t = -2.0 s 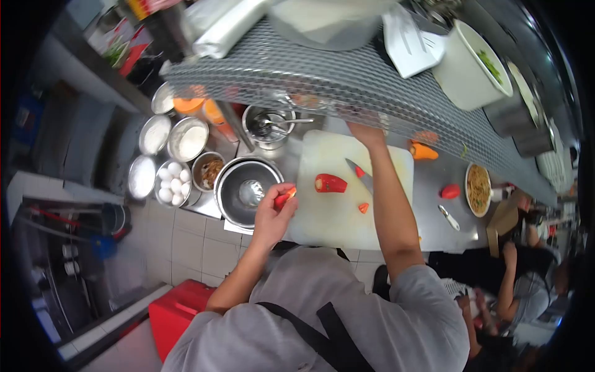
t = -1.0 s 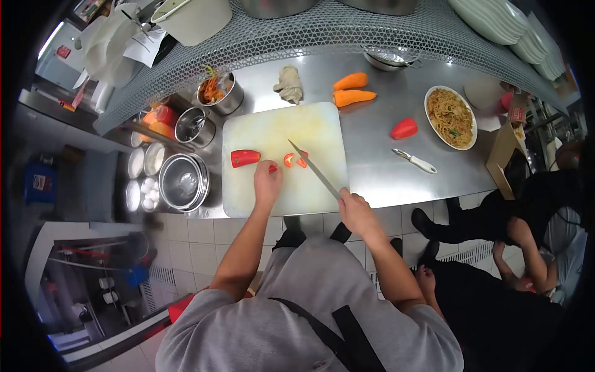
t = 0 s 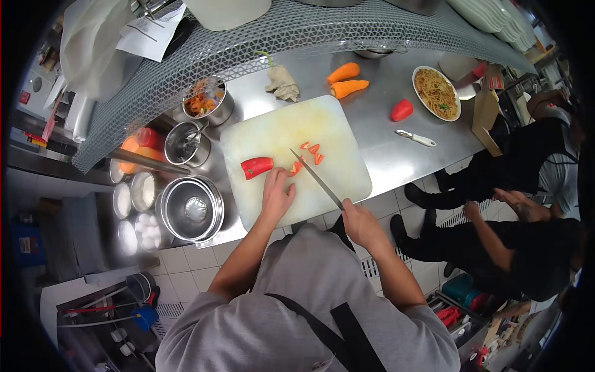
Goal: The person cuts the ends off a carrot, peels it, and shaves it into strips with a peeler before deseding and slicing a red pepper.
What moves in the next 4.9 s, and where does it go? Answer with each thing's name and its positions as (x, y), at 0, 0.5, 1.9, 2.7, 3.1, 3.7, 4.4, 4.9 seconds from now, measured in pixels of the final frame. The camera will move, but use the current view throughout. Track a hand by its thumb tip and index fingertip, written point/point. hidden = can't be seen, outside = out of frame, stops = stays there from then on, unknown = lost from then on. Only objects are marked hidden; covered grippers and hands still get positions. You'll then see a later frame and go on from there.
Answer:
chef's knife with yellow handle: (329, 193) (324, 193) (370, 178) (351, 201) (338, 189) (338, 214) (346, 203) (344, 211)
trimmed red pepper body: (257, 167) (257, 167) (257, 167) (257, 167) (257, 167) (257, 167) (248, 150) (246, 126)
plump red pepper: (401, 111) (401, 111) (322, 170) (319, 168) (325, 170) (299, 186) (286, 180) (321, 192)
left hand: (290, 183)/(290, 170) (292, 174)/(294, 168) (310, 180)/(307, 161) (315, 177)/(314, 164) (316, 177)/(311, 157) (303, 194)/(293, 175) (296, 181)/(297, 166) (312, 170)/(309, 167)
right hand: (347, 211)/(348, 207) (341, 209)/(344, 202) (375, 197)/(372, 190) (368, 225)/(368, 218) (350, 209)/(350, 201) (353, 233)/(356, 227) (356, 223)/(358, 216) (354, 233)/(356, 228)

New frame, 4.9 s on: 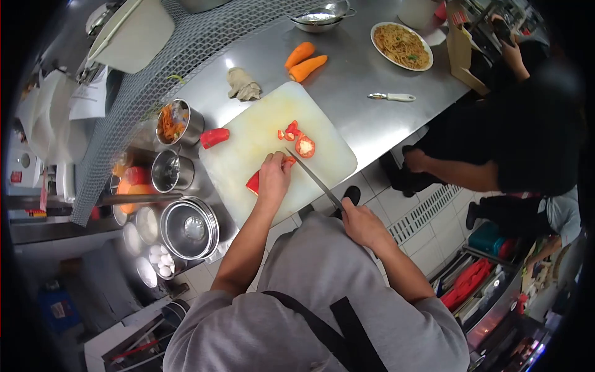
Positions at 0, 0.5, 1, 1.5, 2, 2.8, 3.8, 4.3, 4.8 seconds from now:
chef's knife with yellow handle: (328, 193) (324, 194) (330, 186) (320, 190) (320, 201) (318, 189) (347, 108) stops
trimmed red pepper body: (215, 138) (213, 116) stops
round red pepper top: (305, 147) (305, 147) (305, 147) (305, 147) (305, 147) (305, 147) (292, 134) (290, 126) (281, 157)
left hand: (288, 160)/(284, 158) (288, 161)/(286, 159) (281, 158)/(277, 157) (280, 162)/(278, 159) (281, 137)/(281, 135) (277, 157)/(277, 152) (289, 132)/(289, 129) (286, 132)/(286, 123) (276, 160)/(279, 152)
right hand: (346, 212)/(348, 206) (340, 209)/(340, 203) (348, 208)/(347, 199) (337, 207)/(336, 199) (341, 216)/(339, 208) (333, 206)/(331, 196) (345, 121)/(344, 108) (296, 124)/(295, 129) (290, 146)/(287, 152)

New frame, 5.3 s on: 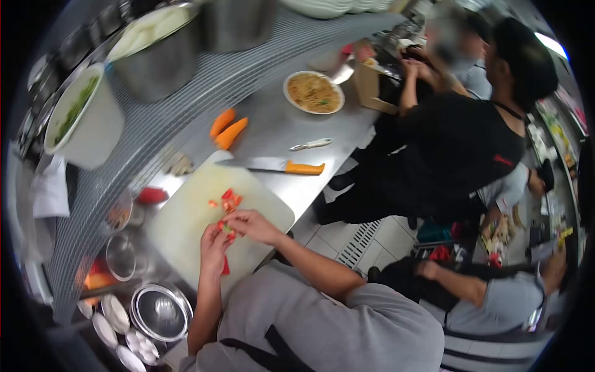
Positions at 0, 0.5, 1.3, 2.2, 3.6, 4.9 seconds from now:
chef's knife with yellow handle: (274, 165) (274, 165) (274, 165) (274, 165) (274, 164) (297, 240)
round red pepper top: (226, 230) (226, 231) (191, 241) (204, 238) (254, 233) (236, 238)
left hand: (225, 229)/(224, 224) (230, 234)/(228, 224) (194, 240)/(190, 233) (200, 236)/(201, 230) (253, 233)/(246, 233) (243, 248)/(236, 236)
right hand: (230, 221)/(224, 218) (233, 235)/(232, 227) (197, 235)/(197, 231) (209, 231)/(208, 227) (299, 170)/(292, 159) (319, 249)/(323, 241)

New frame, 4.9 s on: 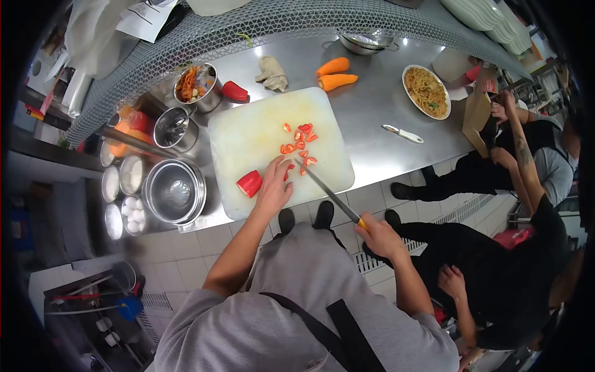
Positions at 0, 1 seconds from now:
left hand: (291, 180)/(292, 165) (292, 149)/(287, 140)
right hand: (357, 225)/(365, 220) (344, 217)/(351, 217)

